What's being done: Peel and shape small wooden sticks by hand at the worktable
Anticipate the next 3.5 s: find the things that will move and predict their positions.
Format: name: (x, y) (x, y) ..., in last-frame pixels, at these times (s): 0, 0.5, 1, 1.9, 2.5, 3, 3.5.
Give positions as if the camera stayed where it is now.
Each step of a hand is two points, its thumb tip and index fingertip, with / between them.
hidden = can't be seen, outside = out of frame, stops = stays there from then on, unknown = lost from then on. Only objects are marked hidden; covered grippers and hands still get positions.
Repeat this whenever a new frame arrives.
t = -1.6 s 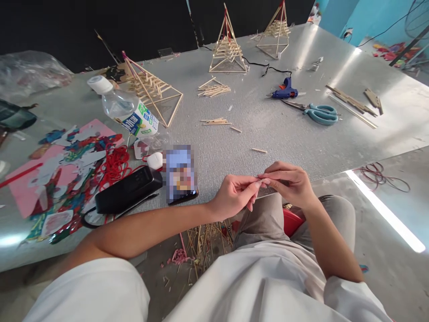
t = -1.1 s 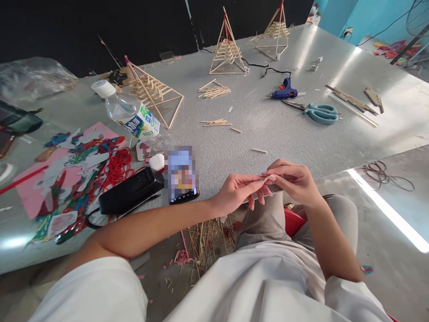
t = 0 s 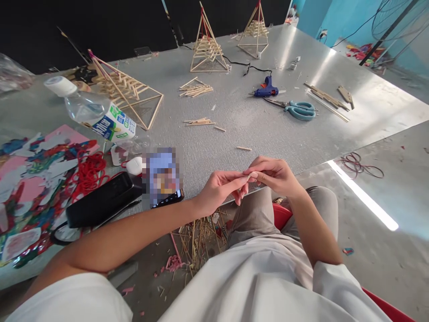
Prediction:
small wooden stick: (249, 175) (250, 177) (252, 180) (248, 177) (248, 178) (248, 178) (253, 185)
left hand: (253, 180)/(254, 189) (254, 181)/(255, 188) (258, 186)/(256, 194) (254, 183)/(253, 190) (254, 182)/(255, 189) (253, 181)/(253, 191) (255, 188)/(257, 192)
right hand: (251, 176)/(244, 175) (251, 178)/(245, 179) (254, 180)/(248, 178) (250, 176)/(248, 179) (248, 179)/(244, 181) (249, 180)/(249, 180) (257, 184)/(250, 188)

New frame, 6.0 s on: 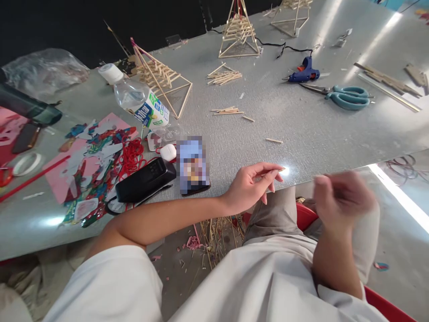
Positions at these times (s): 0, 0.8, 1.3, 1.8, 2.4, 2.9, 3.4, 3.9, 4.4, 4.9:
small wooden stick: (276, 173) (279, 178) (281, 180) (282, 185) (282, 187) (277, 180) (281, 186) (279, 183) (274, 178) (271, 180)
left hand: (282, 175)/(285, 173) (284, 179)/(281, 164) (284, 183)/(288, 179) (283, 186)/(288, 180) (281, 183)/(287, 167) (277, 175)/(285, 165) (281, 183)/(291, 172) (279, 178)/(283, 161) (276, 173)/(282, 167) (274, 174)/(279, 171)

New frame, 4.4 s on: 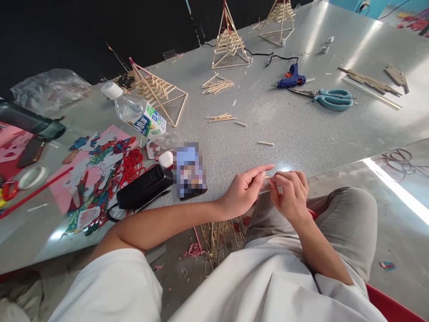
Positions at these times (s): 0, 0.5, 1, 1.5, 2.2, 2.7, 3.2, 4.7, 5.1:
small wooden stick: (267, 178) (264, 181) (267, 190) (270, 194) (271, 182) (276, 183) (277, 184) (273, 176) (276, 177)
left hand: (268, 173)/(275, 168) (267, 174)/(272, 171) (270, 181)/(275, 175) (272, 187)/(278, 180) (280, 174)/(267, 187) (284, 178)/(271, 188) (283, 179)/(272, 188) (278, 171)/(269, 182) (281, 175)/(269, 183)
right hand: (271, 179)/(268, 179) (273, 186)/(261, 182) (273, 193)/(268, 195) (271, 194)/(269, 203) (277, 188)/(272, 185) (283, 188)/(277, 188) (282, 186)/(278, 186) (276, 191)/(273, 193) (278, 182)/(271, 180)

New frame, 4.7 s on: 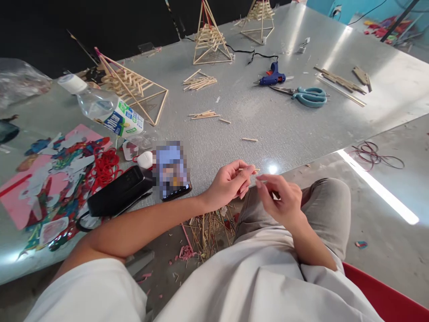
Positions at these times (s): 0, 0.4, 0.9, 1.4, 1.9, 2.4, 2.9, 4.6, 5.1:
small wooden stick: (256, 171) (259, 172) (259, 175) (258, 175) (260, 177) (262, 182) (257, 180) (254, 180) (257, 183)
left hand: (259, 166)/(253, 177) (262, 169)/(252, 178) (262, 173)/(253, 181) (263, 175)/(253, 182) (263, 175)/(260, 183) (267, 182)/(262, 190) (266, 182)/(260, 190) (265, 176)/(255, 186) (270, 187)/(259, 192)
right hand: (259, 185)/(257, 187) (261, 176)/(255, 175) (263, 177)/(255, 179) (260, 177)/(257, 181) (266, 179)/(263, 179) (271, 180)/(268, 182) (270, 187)/(264, 184) (227, 217)/(236, 221) (259, 188)/(260, 188)

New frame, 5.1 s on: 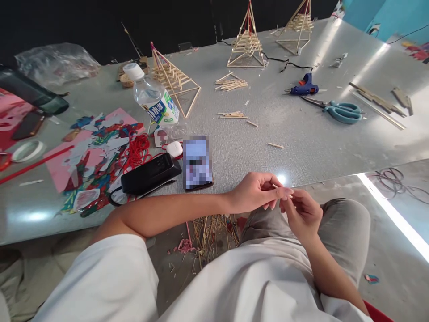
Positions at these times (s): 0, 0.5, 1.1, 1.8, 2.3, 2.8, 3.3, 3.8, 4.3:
small wooden stick: (282, 190) (290, 190) (293, 193) stops
right hand: (281, 195)/(281, 195) (290, 198)/(287, 193) (298, 195)/(297, 194) (299, 198)/(298, 195) (297, 198)/(296, 195) stops

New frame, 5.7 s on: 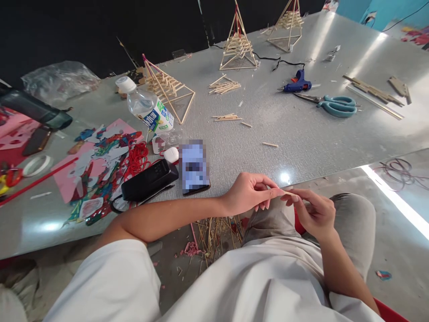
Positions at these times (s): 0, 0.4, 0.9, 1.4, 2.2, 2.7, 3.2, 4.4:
small wooden stick: (288, 193) (288, 193) (287, 191) (288, 191) (290, 196) (290, 195) (293, 197) (296, 197)
left hand: (290, 193)/(280, 196) (286, 195)/(286, 196) (283, 194)/(287, 194) (280, 192)/(288, 193) (287, 199)/(287, 199) (283, 194)/(289, 196) (285, 201)/(291, 201) (289, 203)/(289, 202)
right hand: (290, 195)/(286, 195) (292, 197)/(288, 192) (294, 196)/(290, 190) (295, 195)/(290, 190) (294, 198)/(291, 193) (295, 197)/(292, 192) (295, 198)/(292, 195) (299, 198)/(295, 196)

